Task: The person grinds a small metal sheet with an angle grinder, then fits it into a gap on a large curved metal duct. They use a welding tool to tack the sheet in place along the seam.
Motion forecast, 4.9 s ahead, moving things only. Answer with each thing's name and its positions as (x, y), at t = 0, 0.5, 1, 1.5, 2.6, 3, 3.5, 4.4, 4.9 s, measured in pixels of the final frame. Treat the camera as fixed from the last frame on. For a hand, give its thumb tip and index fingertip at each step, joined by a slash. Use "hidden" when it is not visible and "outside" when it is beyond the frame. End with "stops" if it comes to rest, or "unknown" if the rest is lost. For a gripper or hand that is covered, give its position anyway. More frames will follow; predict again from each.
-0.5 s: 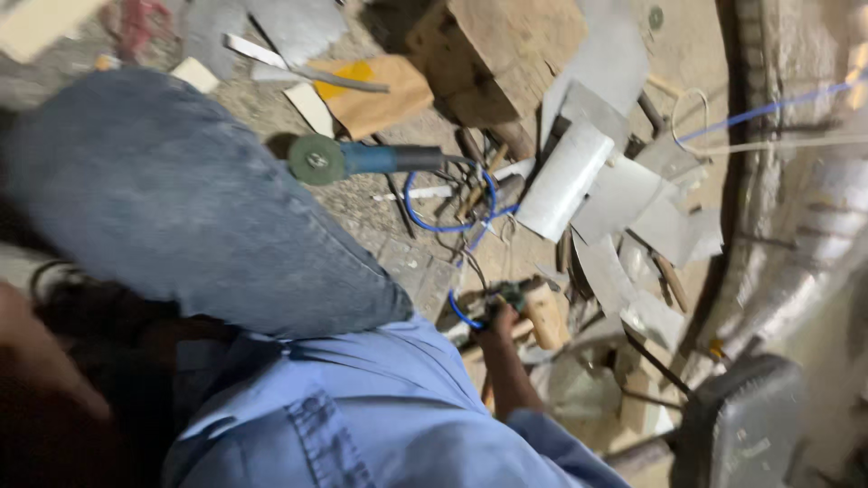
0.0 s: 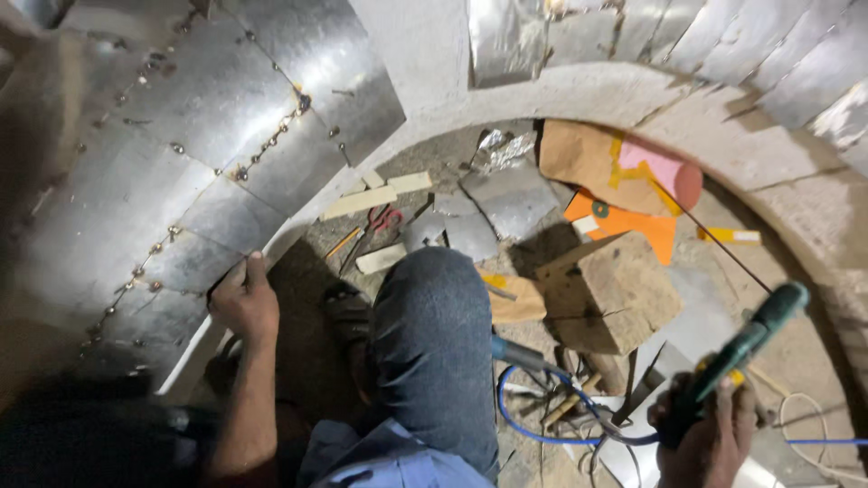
green welding electrode holder: (735, 357) (565, 140) (497, 111) (409, 136) (377, 183) (367, 180) (368, 179) (369, 176) (408, 165)
right hand: (725, 383)/(709, 373) (554, 168)/(574, 141) (482, 142)/(523, 88) (413, 212)/(442, 128) (364, 232)/(391, 176) (357, 232)/(381, 175) (358, 231)/(384, 175) (359, 230)/(385, 172) (373, 225)/(424, 166)

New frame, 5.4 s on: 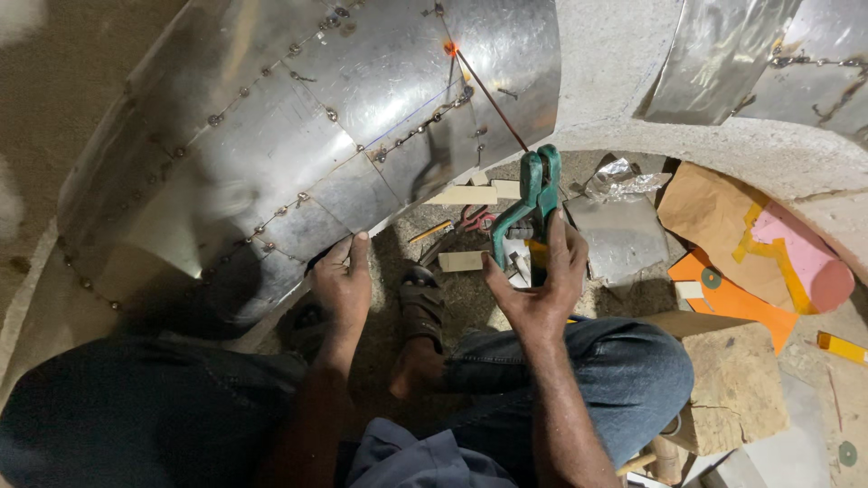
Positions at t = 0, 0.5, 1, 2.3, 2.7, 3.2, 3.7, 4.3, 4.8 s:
green welding electrode holder: (532, 206) (530, 206) (554, 210) (534, 263) (494, 283) (475, 287) (490, 284) (463, 290) (460, 287)
right hand: (490, 257)/(555, 212) (485, 255)/(553, 208) (498, 258)/(580, 217) (489, 319)/(550, 261) (465, 327)/(515, 280) (457, 326)/(499, 288) (464, 324)/(512, 285) (452, 329)/(486, 290) (449, 328)/(484, 287)

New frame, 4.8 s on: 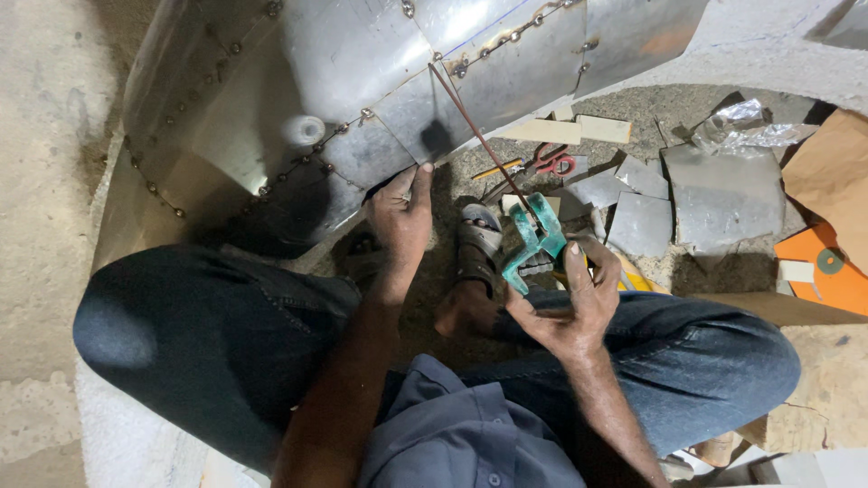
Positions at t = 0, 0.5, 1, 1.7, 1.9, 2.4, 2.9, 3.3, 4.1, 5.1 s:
green welding electrode holder: (537, 239) (534, 238) (596, 238) (585, 232) (625, 226) (654, 240) (644, 257) (675, 298) (666, 269) (660, 269)
left hand: (428, 164)/(423, 155) (422, 178)/(395, 181) (428, 164)/(427, 155) (430, 165)/(426, 158) (430, 165)/(425, 161) (429, 168)/(424, 163) (426, 170)/(420, 165) (426, 179)/(416, 175) (433, 170)/(417, 163) (443, 170)/(416, 152)
right hand: (515, 282)/(569, 243) (514, 281)/(572, 243) (530, 285)/(624, 246) (534, 282)/(616, 235) (554, 275)/(653, 236) (592, 274)/(675, 242) (586, 291)/(669, 253) (610, 325)/(701, 298) (632, 293)/(691, 266) (628, 294)/(685, 264)

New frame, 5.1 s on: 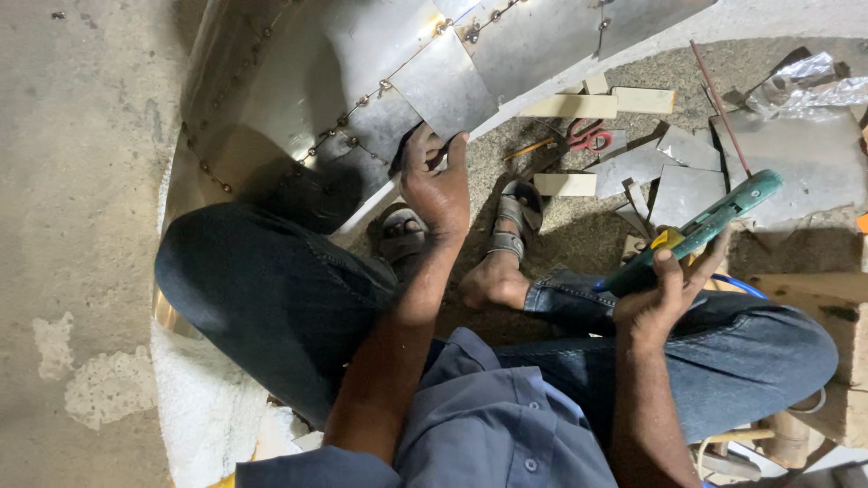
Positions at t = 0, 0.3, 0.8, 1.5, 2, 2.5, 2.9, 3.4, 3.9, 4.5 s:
green welding electrode holder: (697, 230) (698, 230) (705, 235) (704, 229) (688, 230) (668, 220) (652, 221) (625, 221) (607, 251) (576, 258)
left hand: (462, 139)/(433, 122) (462, 137)/(436, 124) (460, 133)/(436, 127) (452, 137)/(448, 138) (450, 138)/(441, 137) (448, 140)/(442, 136) (449, 138)/(446, 137) (449, 137)/(444, 136) (450, 138)/(447, 140) (453, 136)/(451, 138)
right hand: (660, 258)/(727, 225) (663, 260)/(728, 226) (663, 264)/(733, 228) (657, 264)/(727, 225) (637, 268)/(710, 232) (606, 272)/(685, 226) (594, 273)/(670, 218) (572, 274)/(649, 218) (551, 287)/(628, 244) (544, 288)/(600, 243)

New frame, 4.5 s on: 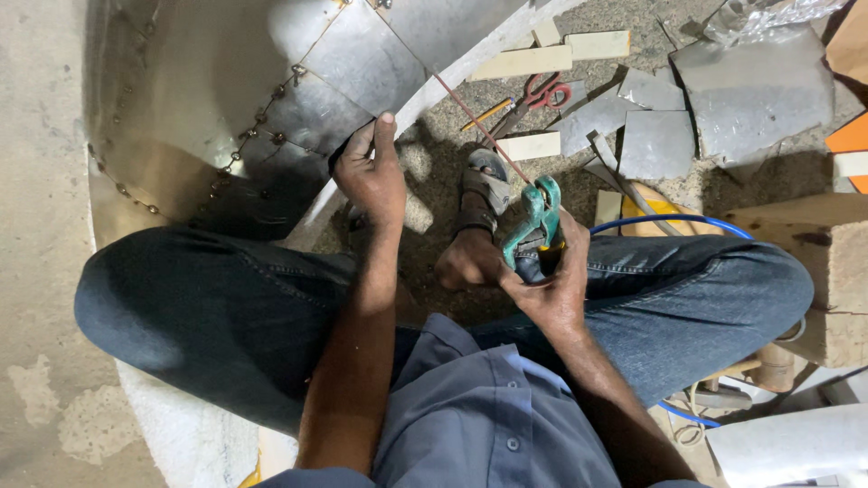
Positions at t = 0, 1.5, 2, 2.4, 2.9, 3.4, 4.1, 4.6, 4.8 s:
green welding electrode holder: (534, 228) (515, 224) (514, 222) (514, 220) (513, 219) (513, 219) (556, 187) (537, 217) (535, 213)
right hand: (507, 263)/(555, 209) (503, 259)/(539, 204) (503, 258)/(537, 203) (500, 256)/(536, 202) (497, 254)/(533, 200) (497, 253)/(532, 199) (523, 242)/(577, 175) (518, 250)/(559, 201) (518, 247)/(557, 197)

